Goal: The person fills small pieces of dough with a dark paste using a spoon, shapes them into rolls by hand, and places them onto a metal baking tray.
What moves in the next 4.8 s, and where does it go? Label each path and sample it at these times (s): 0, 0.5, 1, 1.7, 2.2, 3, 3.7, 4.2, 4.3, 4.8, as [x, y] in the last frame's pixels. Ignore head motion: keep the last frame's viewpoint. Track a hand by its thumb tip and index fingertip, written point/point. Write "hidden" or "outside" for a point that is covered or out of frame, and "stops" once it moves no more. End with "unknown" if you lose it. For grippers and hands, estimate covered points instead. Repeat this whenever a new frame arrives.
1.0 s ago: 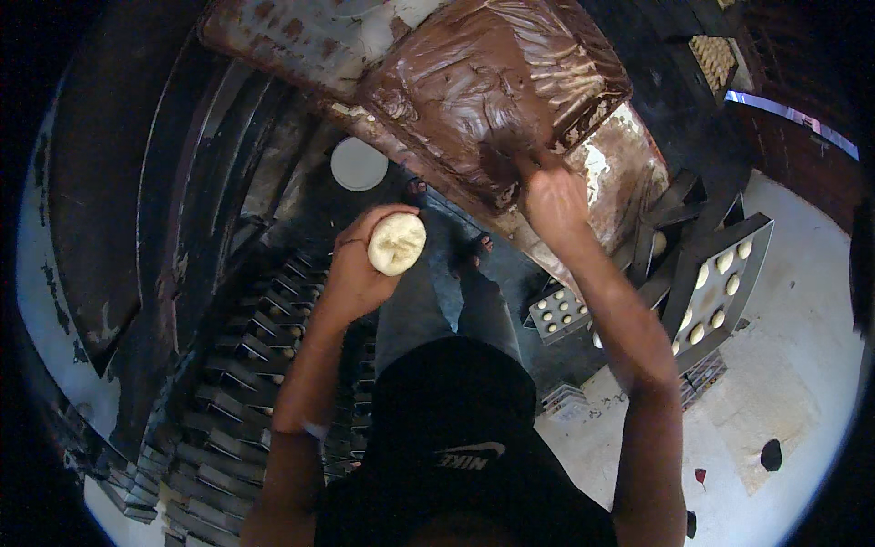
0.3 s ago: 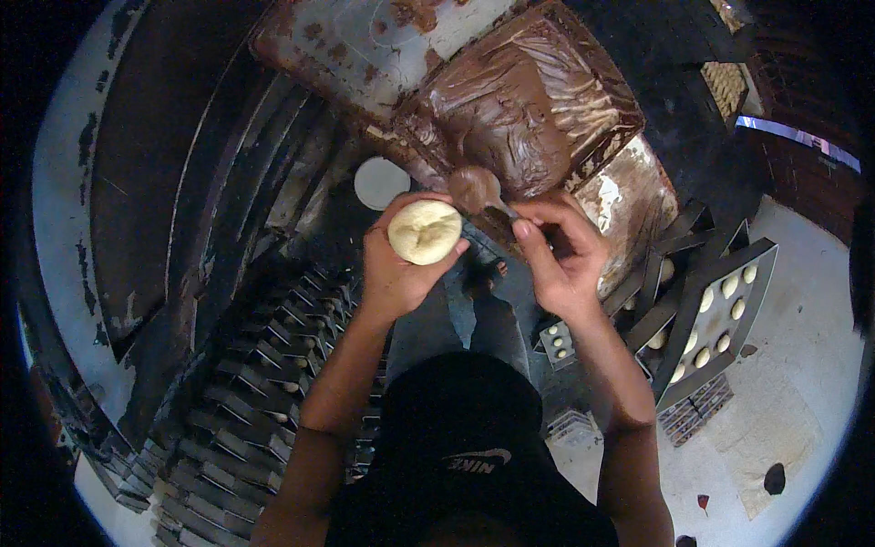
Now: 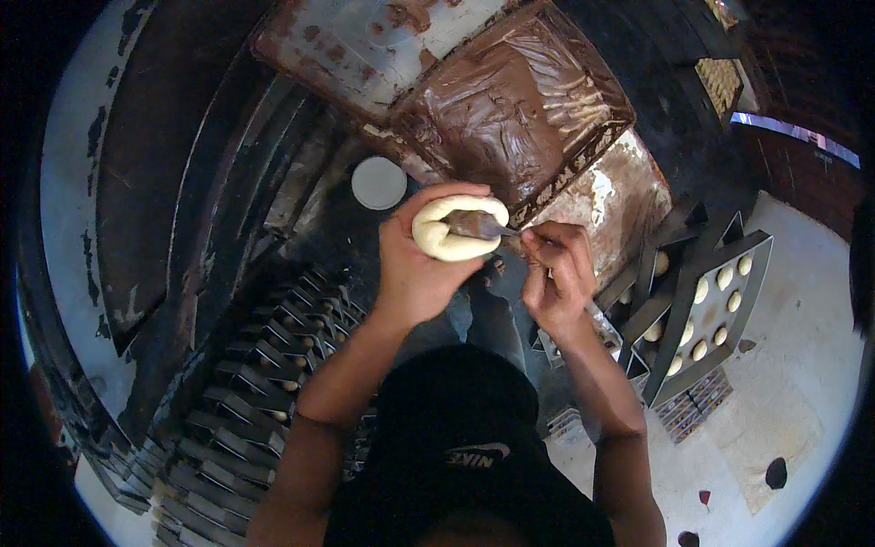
filled dough piece: [458, 227] [441, 229] [616, 349] [637, 471] [592, 508] [623, 501] [684, 398] [712, 316] [700, 308] [624, 402]
metal spoon: [498, 230] [568, 227] stops
metal baking tray with dough rolls: [711, 315] [711, 315] [711, 315] [711, 315] [711, 315] [711, 315] [711, 315] [711, 315] [700, 306] [632, 394]
left hand: [493, 248]/[483, 195] [483, 255]/[471, 201] [637, 368]/[655, 351] [644, 489]/[678, 486] outside/[618, 537] [623, 518]/[654, 510] [697, 338]/[713, 317] [706, 278]/[711, 250] [693, 251]/[681, 224] [622, 397]/[618, 387]
right hand: [529, 247]/[531, 245] [562, 229]/[565, 224] [628, 395]/[649, 387] [635, 506]/[646, 508] [596, 538]/[623, 505] [642, 512]/[647, 507] [715, 319]/[718, 308] [716, 367]/[718, 366] [678, 386]/[680, 391] [597, 446]/[596, 442]

